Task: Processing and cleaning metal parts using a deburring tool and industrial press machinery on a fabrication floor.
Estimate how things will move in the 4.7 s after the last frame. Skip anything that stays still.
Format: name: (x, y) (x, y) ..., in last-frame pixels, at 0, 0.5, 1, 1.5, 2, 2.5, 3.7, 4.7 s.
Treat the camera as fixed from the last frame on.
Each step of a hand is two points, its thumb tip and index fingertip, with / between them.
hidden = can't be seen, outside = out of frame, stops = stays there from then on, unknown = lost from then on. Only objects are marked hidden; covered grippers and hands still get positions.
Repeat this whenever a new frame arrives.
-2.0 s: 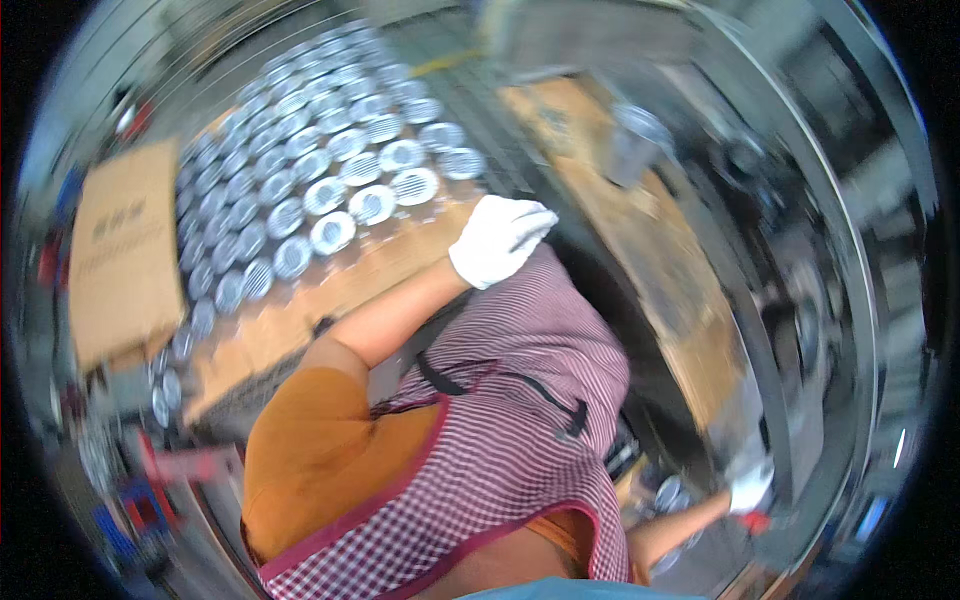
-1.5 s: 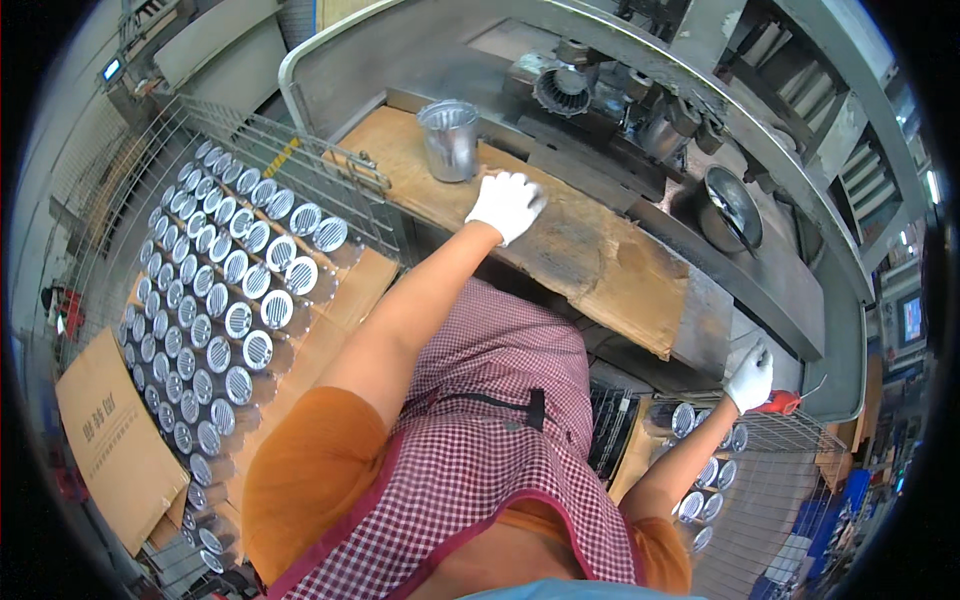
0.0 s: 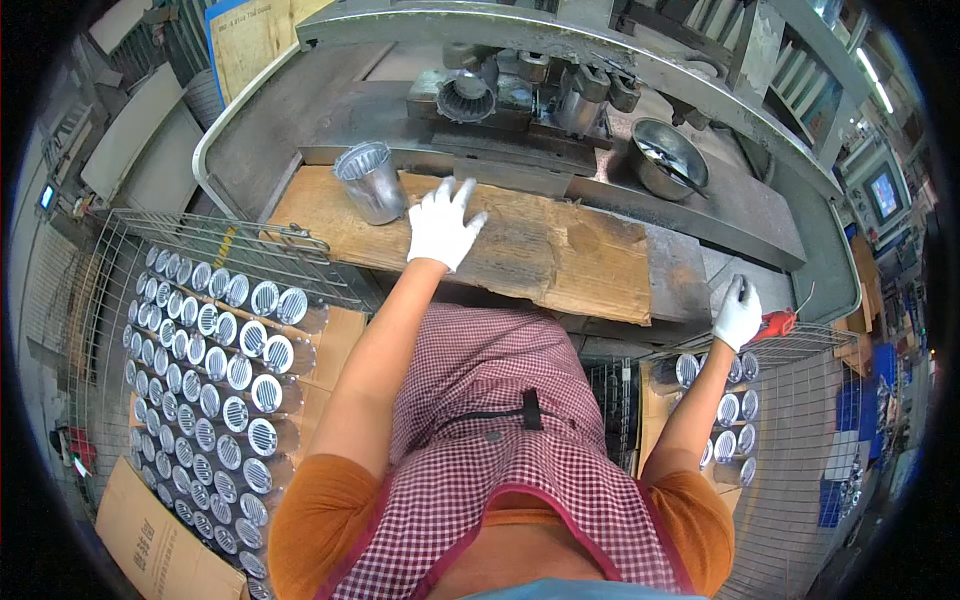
ribbed cylindrical metal housing: (370, 183) (370, 183) (370, 183) (370, 183) (370, 183) (370, 183) (421, 76) (419, 90)
ribbed cylindrical metal housing: (466, 93) (466, 93) (466, 93) (424, 82) (528, 92) stops
ribbed cylindrical metal housing: (578, 108) (578, 108) (581, 106) (529, 229) (527, 234) (527, 234) (527, 234) (585, 247)
red air blow gun: (775, 324) (775, 324) (775, 324) (775, 324) (775, 324) (775, 324) (775, 324) (644, 324)
left hand: (483, 212)/(467, 185) (484, 221)/(471, 206) (480, 205)/(467, 191) (454, 92)/(436, 98) (527, 117)/(515, 106) (434, 100)/(424, 95) (451, 103)/(425, 98) (606, 278)/(628, 243)
right hand: (739, 277)/(743, 277) (683, 211)/(688, 202) (573, 91)/(587, 96) (519, 236)/(528, 231) (520, 141)/(546, 141) (521, 127)/(541, 130) (740, 280)/(741, 287) (629, 332)/(644, 317)

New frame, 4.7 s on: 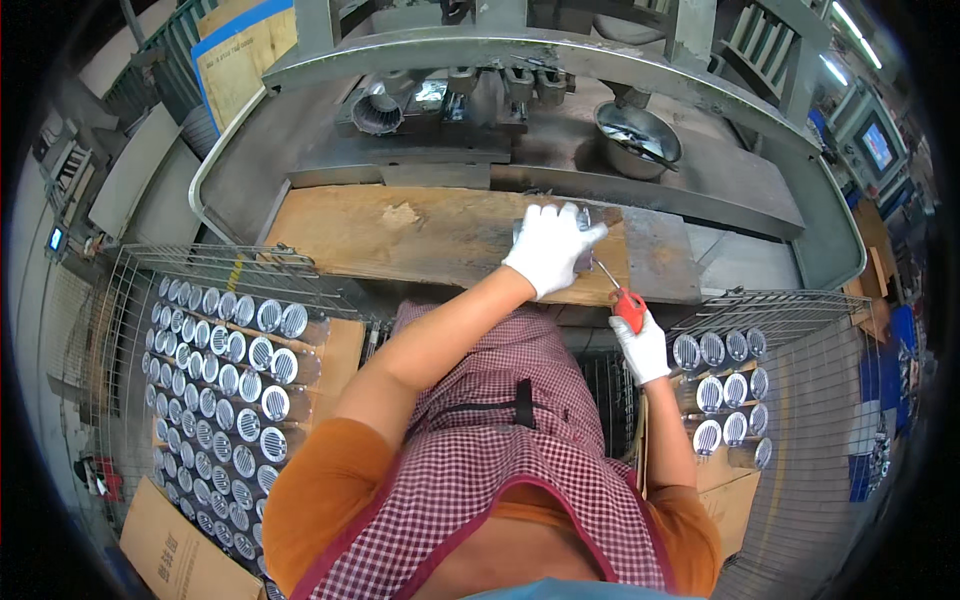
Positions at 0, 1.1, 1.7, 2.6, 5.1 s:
ribbed cylindrical metal housing: (558, 237) (547, 245) (486, 216) (472, 221) (482, 210)
red air blow gun: (627, 307) (591, 303) (752, 237) (767, 295) (767, 295)
left hand: (581, 265)/(599, 227) (550, 275)/(559, 234) (515, 236)/(472, 200) (428, 216)/(415, 208) (494, 246)/(470, 223)
right hand: (614, 317)/(630, 301) (571, 320)/(602, 311) (730, 237)/(743, 232) (729, 253)/(730, 262) (671, 168)/(693, 156)

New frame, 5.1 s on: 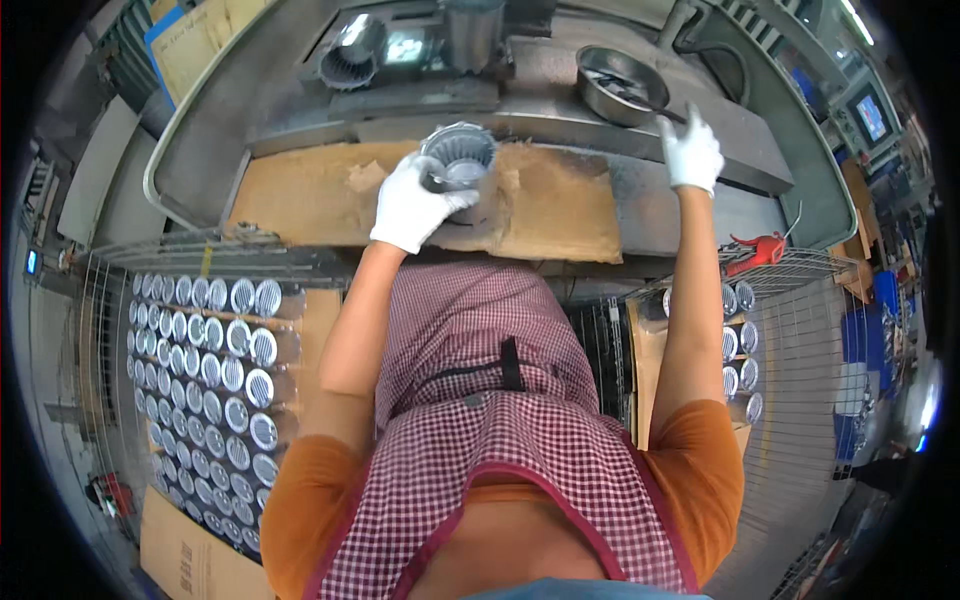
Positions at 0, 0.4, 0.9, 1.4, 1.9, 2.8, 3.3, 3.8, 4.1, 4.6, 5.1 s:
ribbed cylindrical metal housing: (458, 162) (554, 261) (624, 360) (707, 427) hidden hidden hidden hidden hidden (730, 418) (730, 418)
ribbed cylindrical metal housing: (269, 430) (269, 430) (269, 430) (269, 430) (269, 430) (269, 430) (278, 434) (284, 429) (314, 462) (296, 335) (295, 172)
left hand: (472, 201)/(445, 177) (526, 293)/(525, 274) (530, 268)/(529, 209) (473, 198)/(462, 178) (494, 209)/(479, 200) (302, 423)/(289, 421) (289, 428)/(287, 423) (315, 442)/(299, 433) (316, 449)/(302, 444) (285, 352)/(262, 355) (288, 159)/(263, 152)
right hand: (661, 116)/(684, 104) (623, 237)/(612, 220) (656, 365)/(638, 346) (704, 422)/(733, 418) (756, 379)/(770, 379) (730, 192)/(733, 195) (732, 201)/(737, 206) (731, 210)/(737, 213) (727, 211)/(732, 215) (717, 220)/(718, 227) (701, 205)/(702, 223)

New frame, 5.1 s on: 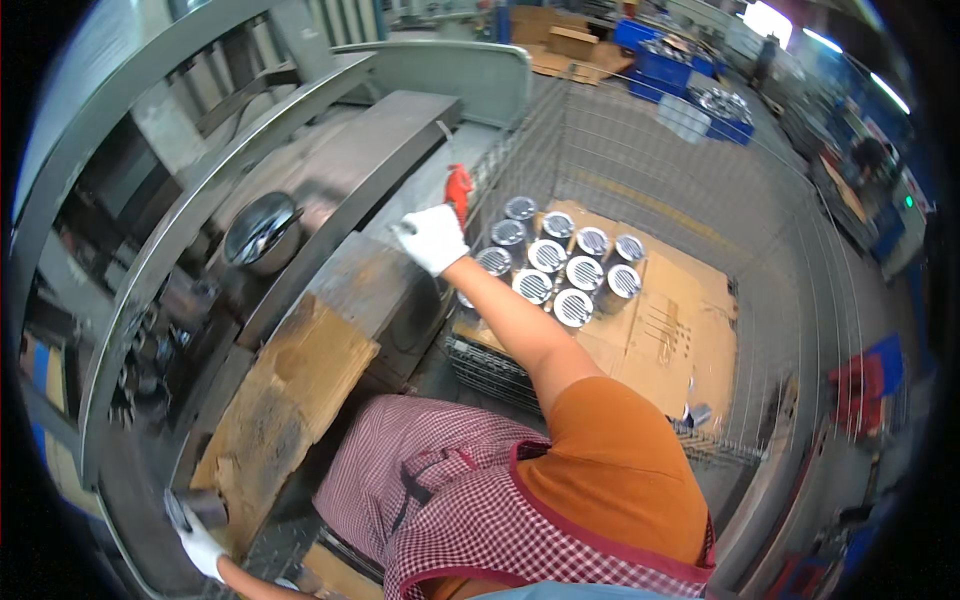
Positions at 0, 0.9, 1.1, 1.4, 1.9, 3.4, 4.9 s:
left hand: (186, 507)/(173, 516) (212, 447)/(187, 447) (223, 450)/(203, 450) (214, 448)/(187, 448) (217, 448)/(198, 447) (229, 451)/(213, 453) (242, 444)/(215, 442)
right hand: (392, 228)/(411, 234) (391, 226)/(410, 234) (391, 226)/(410, 233) (388, 223)/(405, 231) (392, 224)/(410, 232) (399, 222)/(402, 219) (417, 209)/(425, 206)

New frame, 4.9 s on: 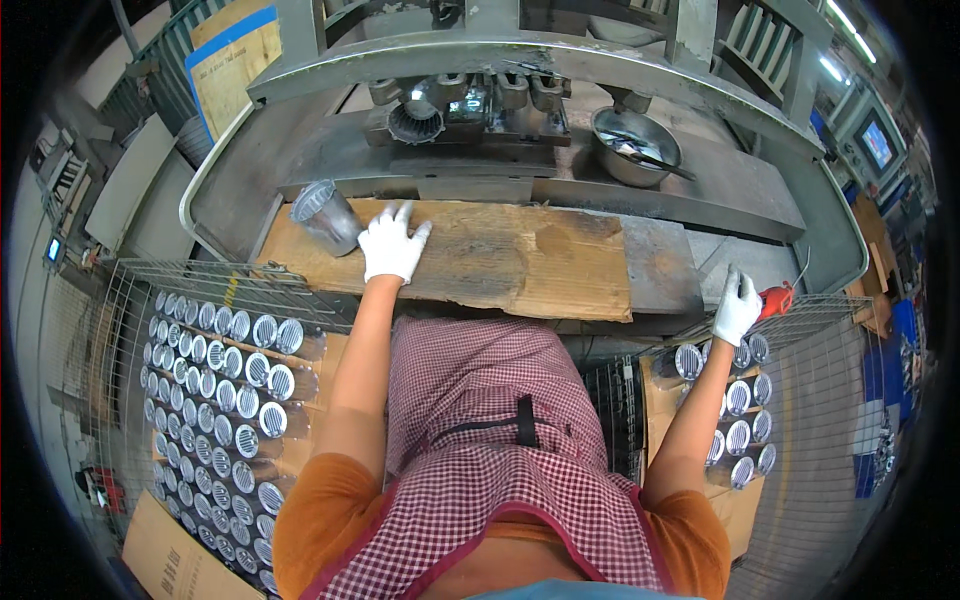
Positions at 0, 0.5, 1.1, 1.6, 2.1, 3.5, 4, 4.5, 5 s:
ribbed cylindrical metal housing: (417, 115) (417, 115) (417, 115) (417, 115) (417, 115) (371, 112) (486, 88) (483, 100) (483, 100)
ribbed cylindrical metal housing: (525, 114) (525, 114) (525, 114) (525, 114) (525, 114) (494, 237) stops
ribbed cylindrical metal housing: (327, 217) (327, 217) (327, 217) (327, 217) (327, 217) (327, 217) (327, 217) (336, 230) (356, 115)
left hand: (427, 231)/(407, 202) (429, 230)/(410, 209) (428, 229)/(416, 216) (428, 225)/(408, 224) (436, 230)/(415, 211) (403, 120)/(385, 127) (480, 106)/(466, 97) (358, 180)/(333, 203) (353, 117)/(362, 115)
right hand: (732, 269)/(735, 273) (733, 269)/(737, 274) (733, 269)/(738, 272) (738, 270)/(740, 267) (729, 262)/(744, 251) (502, 202)/(514, 187) (482, 136)/(506, 137) (484, 133)/(507, 134) (701, 229)/(710, 230)

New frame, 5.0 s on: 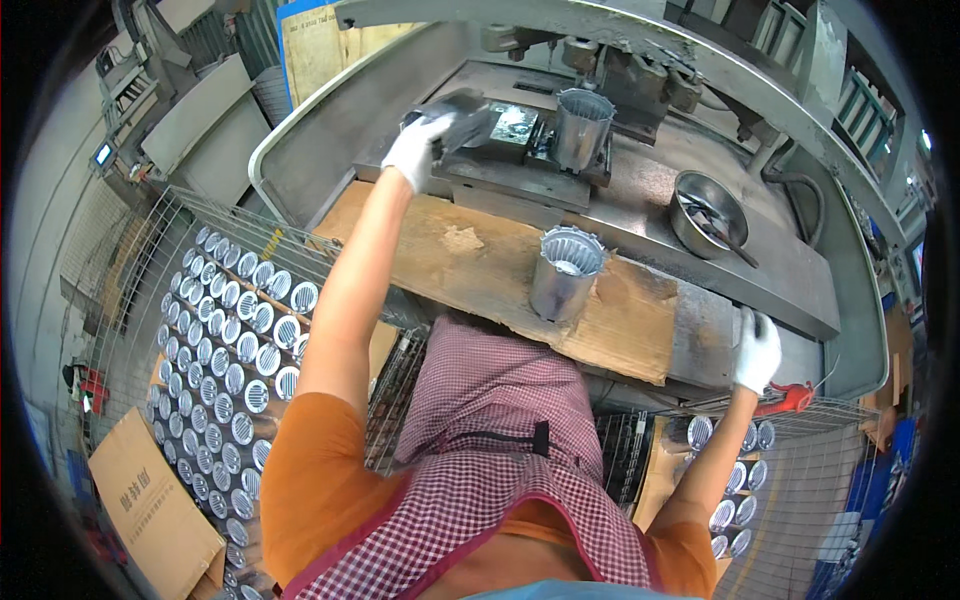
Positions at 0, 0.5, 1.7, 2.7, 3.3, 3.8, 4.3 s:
ribbed cylindrical metal housing: (566, 273) (566, 273) (621, 306) (605, 308) (608, 284) (554, 274) (552, 273)
ribbed cylindrical metal housing: (454, 118) (473, 111) (468, 125) stops
red air blow gun: (790, 399) (790, 399) (638, 374) (615, 367) (672, 359) (807, 353) (792, 396)
left hand: (450, 118)/(457, 117) (499, 142)/(470, 124) (618, 337)/(636, 301) (601, 330)/(607, 294) (613, 316)/(620, 277) (555, 261)/(543, 226) (478, 233)/(462, 216)
right hand: (747, 312)/(755, 315) (765, 342)/(770, 345) (612, 382)/(623, 369) (592, 375)/(617, 372) (652, 366)/(675, 362) (786, 339)/(790, 341) (785, 368)/(809, 375)

